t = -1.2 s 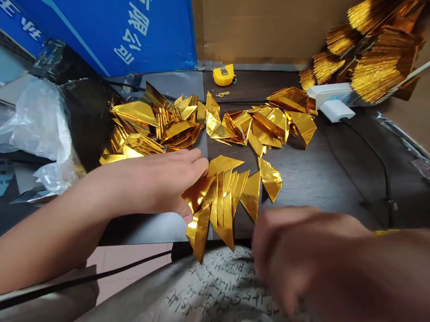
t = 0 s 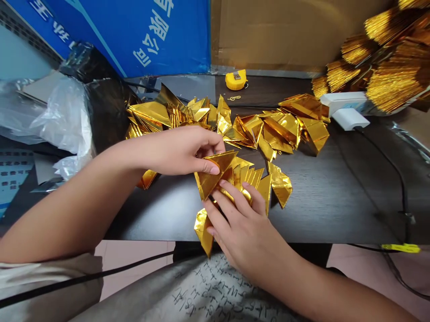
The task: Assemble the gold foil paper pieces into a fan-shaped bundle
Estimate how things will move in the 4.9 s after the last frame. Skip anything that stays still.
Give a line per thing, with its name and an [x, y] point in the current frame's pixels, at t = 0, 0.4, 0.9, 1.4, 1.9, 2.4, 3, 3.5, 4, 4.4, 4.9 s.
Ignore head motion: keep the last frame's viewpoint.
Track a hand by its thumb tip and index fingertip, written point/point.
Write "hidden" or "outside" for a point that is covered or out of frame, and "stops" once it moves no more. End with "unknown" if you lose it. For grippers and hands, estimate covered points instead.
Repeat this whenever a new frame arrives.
small stack of folded gold foil pieces: [212, 174] [213, 154] [231, 124] [241, 133] [241, 127] [261, 113] [264, 110] [247, 129] [244, 138] [247, 126] [245, 125]
fanned pile of folded gold foil pieces: [242, 182] [243, 194] stops
folded gold foil piece: [204, 230] [213, 234] [265, 104] hidden hidden hidden hidden hidden hidden hidden hidden
folded gold foil piece: [240, 165] [240, 165] [240, 165] [240, 165] [240, 165] [235, 158] [230, 129] [238, 127] hidden hidden hidden
left hand: [219, 171]/[215, 164] [223, 151]/[205, 149] [238, 110]/[224, 98] [230, 129]/[239, 131] [235, 127]/[233, 115] [232, 161]/[226, 152] [226, 137]/[232, 127] [227, 140]/[241, 129] [232, 133]/[235, 133] [231, 128]/[227, 135] [216, 175]/[217, 173]
right hand: [209, 226]/[204, 203] [216, 215]/[221, 223] [266, 92]/[275, 104] [248, 130]/[246, 127] [247, 136]/[244, 137] [266, 107]/[270, 121] [267, 111]/[268, 119] [250, 133]/[246, 129] [242, 131]/[240, 141] [249, 126]/[249, 137] [252, 126]/[250, 137]

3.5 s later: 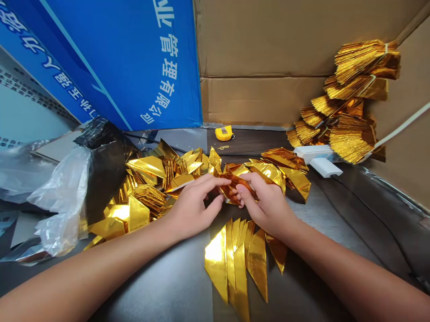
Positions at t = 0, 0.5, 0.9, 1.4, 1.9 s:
small stack of folded gold foil pieces: [235, 185] [232, 197] [234, 185] [233, 182] [229, 193]
left hand: [218, 195]/[230, 184] [221, 190]/[224, 189] [219, 187]/[217, 190] [209, 230]/[209, 228] [215, 195]/[227, 190]
right hand: [238, 188]/[235, 183] [230, 189]/[230, 196] [237, 184]/[238, 191] [239, 182]/[239, 190] [236, 191]/[243, 206]

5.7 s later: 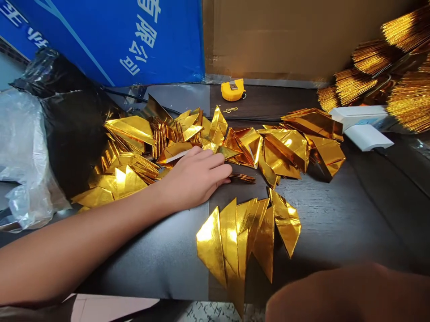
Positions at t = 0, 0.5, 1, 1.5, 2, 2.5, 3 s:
small stack of folded gold foil pieces: [239, 177] [238, 178] [240, 177] [238, 185] [252, 155] [253, 152] [255, 151]
fanned pile of folded gold foil pieces: [236, 237] [236, 237] [236, 237] [236, 237] [237, 238] [243, 235] [245, 234]
left hand: [229, 179]/[219, 180] [229, 179]/[219, 180] [230, 176]/[220, 178] [235, 181]/[224, 177] [207, 249]/[220, 226] [218, 232]/[204, 240] [227, 226]/[223, 226]

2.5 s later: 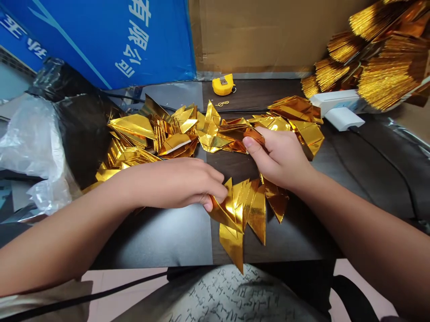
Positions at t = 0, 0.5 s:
left hand: [216, 204]/[205, 211] [224, 200]/[221, 202]

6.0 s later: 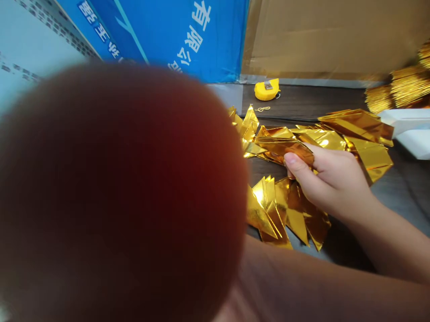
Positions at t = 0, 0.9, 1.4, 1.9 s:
right hand: [284, 158]/[308, 178] [289, 154]/[301, 174] stops

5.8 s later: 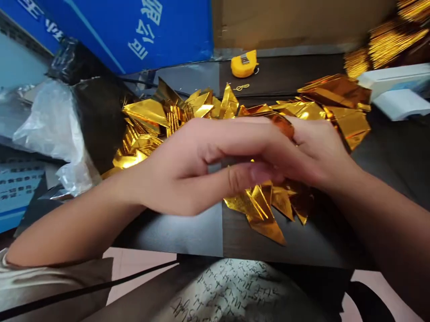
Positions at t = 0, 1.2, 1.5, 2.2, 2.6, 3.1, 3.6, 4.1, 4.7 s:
small stack of folded gold foil pieces: [274, 121] [269, 122] [270, 125] [272, 123] [280, 111] stops
fanned pile of folded gold foil pieces: [259, 201] [279, 199] [283, 201] [280, 184] [277, 185] [278, 185] [284, 191] [285, 200] [275, 193]
left hand: [275, 174]/[287, 171] [254, 208]/[242, 211] [266, 211]/[286, 209] [247, 180]/[234, 188] [257, 186]/[250, 185] [253, 188]/[263, 187] [256, 188]/[255, 192] [269, 185]/[280, 193] [261, 186]/[268, 186]
right hand: [266, 132]/[288, 148] [270, 130]/[292, 144] [270, 129]/[291, 144] [272, 128]/[293, 142] [282, 117]/[300, 134] [281, 118]/[299, 134] [281, 117]/[300, 134] stops

